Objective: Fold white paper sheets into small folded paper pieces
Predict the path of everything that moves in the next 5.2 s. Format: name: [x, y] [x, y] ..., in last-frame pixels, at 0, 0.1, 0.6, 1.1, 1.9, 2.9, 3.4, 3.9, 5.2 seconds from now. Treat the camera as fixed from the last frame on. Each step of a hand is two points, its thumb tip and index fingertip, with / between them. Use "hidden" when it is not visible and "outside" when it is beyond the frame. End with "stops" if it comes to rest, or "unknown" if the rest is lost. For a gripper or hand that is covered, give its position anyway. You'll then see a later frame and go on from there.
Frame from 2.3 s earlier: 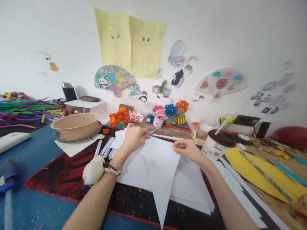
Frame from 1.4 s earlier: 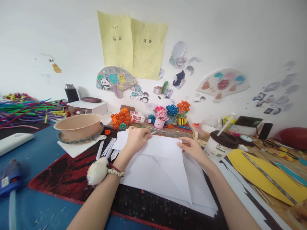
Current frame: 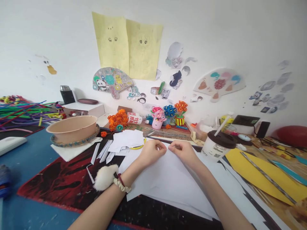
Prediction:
folded white paper sheet: [168, 167] [167, 168] [167, 169] [167, 168] [170, 164] [177, 155] [178, 160] [172, 163] [151, 178]
left hand: [165, 150]/[166, 152] [165, 150]/[166, 152] [165, 150]/[166, 152] [165, 150]/[166, 152] [161, 148]/[163, 149] [149, 138]/[149, 140] [158, 137]/[159, 139] [165, 140]/[168, 136] [162, 150]/[165, 151]
right hand: [168, 147]/[170, 151] [168, 147]/[169, 152] [168, 149]/[169, 152] [170, 148]/[172, 152] [177, 143]/[181, 147] [190, 137]/[192, 140] [184, 135]/[185, 140] [173, 141]/[166, 142] [166, 151]/[165, 151]

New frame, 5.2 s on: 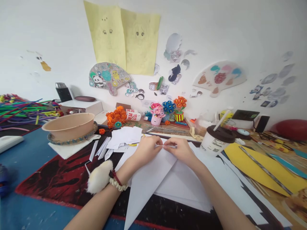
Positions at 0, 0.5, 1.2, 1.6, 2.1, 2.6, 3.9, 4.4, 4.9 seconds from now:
folded white paper sheet: [150, 174] [149, 175] [154, 173] [158, 170] [163, 163] [160, 162] [153, 161] [149, 149] [144, 144]
left hand: [161, 146]/[163, 147] [162, 147]/[162, 149] [159, 146]/[160, 148] [158, 144]/[159, 147] [150, 139]/[150, 141] [153, 137]/[154, 140] [153, 136]/[155, 139] [140, 127]/[142, 129] [133, 123]/[136, 123]
right hand: [164, 147]/[163, 147] [165, 148]/[167, 151] [169, 147]/[171, 149] [173, 145]/[175, 148] [178, 142]/[180, 145] [175, 142]/[177, 145] [169, 145]/[169, 146] [173, 146]/[173, 147] [182, 141]/[181, 141]

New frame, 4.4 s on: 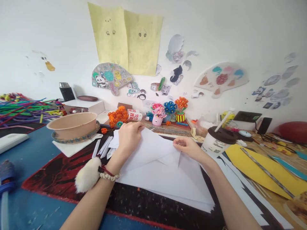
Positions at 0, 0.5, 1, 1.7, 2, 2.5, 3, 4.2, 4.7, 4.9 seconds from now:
folded white paper sheet: [150, 148] [145, 144] [153, 142] [161, 150] [169, 123] [163, 139] [153, 159] [163, 175] [157, 183] [154, 184]
left hand: [142, 127]/[144, 128] [135, 123]/[137, 123] [140, 123]/[141, 123] [147, 127]/[148, 130] [151, 123]/[155, 127] [151, 131]/[150, 127] [153, 139]/[156, 135] [159, 137]/[161, 139] [157, 148]/[158, 153] [158, 148]/[159, 152]
right hand: [174, 146]/[174, 147] [183, 141]/[181, 141] [182, 132]/[180, 134] [177, 137]/[172, 135] [178, 135]/[183, 145] [176, 134]/[173, 136] [173, 136]/[174, 125] [166, 137]/[167, 143] [161, 150]/[163, 155] [161, 150]/[162, 156]

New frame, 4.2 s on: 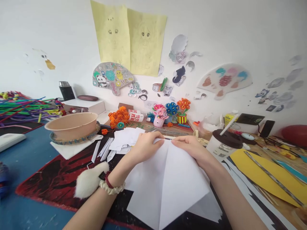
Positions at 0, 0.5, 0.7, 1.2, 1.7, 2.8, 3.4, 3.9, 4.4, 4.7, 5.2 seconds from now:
folded white paper sheet: [167, 180] [161, 189] [158, 190] [158, 188] [160, 186] [160, 187] [163, 187] [158, 184] [157, 180] [159, 179] [156, 177]
left hand: [163, 140]/[165, 142] [160, 151]/[161, 156] [162, 152]/[162, 155] [168, 149]/[167, 154] [171, 150]/[168, 155] [169, 151]/[167, 156] [171, 147]/[170, 152] [160, 143]/[157, 146] [151, 145]/[148, 146] [153, 144]/[151, 145] [149, 146]/[145, 148]
right hand: [171, 140]/[170, 146] [165, 153]/[166, 159] [164, 153]/[166, 159] [168, 151]/[170, 157] [169, 153]/[171, 157] [170, 153]/[172, 159] [171, 150]/[173, 156] [170, 150]/[171, 154] [175, 145]/[176, 148] [167, 148]/[166, 139] [164, 149]/[168, 140]

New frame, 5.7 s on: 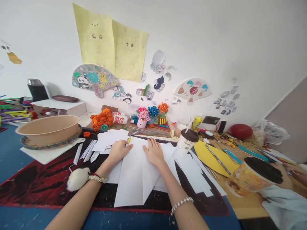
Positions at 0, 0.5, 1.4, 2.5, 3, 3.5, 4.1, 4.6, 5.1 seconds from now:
folded white paper sheet: [138, 170] [139, 170] [138, 170] [142, 166] [144, 162] [142, 165] [143, 163] stops
left hand: [132, 145]/[129, 148] [131, 146]/[128, 152] [132, 149]/[125, 152] [134, 145]/[131, 149] [132, 146]/[129, 151] [133, 148]/[128, 156] [132, 151]/[127, 157] [133, 155]/[127, 160] [135, 156]/[128, 162]

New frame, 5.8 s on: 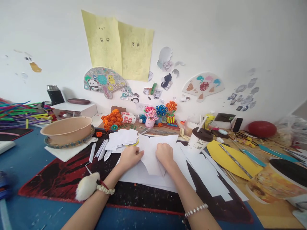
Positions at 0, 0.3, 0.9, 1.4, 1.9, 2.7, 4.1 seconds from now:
left hand: [142, 151]/[137, 159] [145, 154]/[137, 162] [144, 156]/[137, 164] [147, 158]/[137, 166] [145, 160]/[137, 168] [145, 163]/[137, 171] [145, 167]/[137, 174]
right hand: [161, 150]/[159, 150] [161, 150]/[159, 151] [161, 150]/[159, 151] [162, 153]/[159, 155] [161, 153]/[159, 155] [163, 158]/[159, 157] [165, 169]/[159, 158]

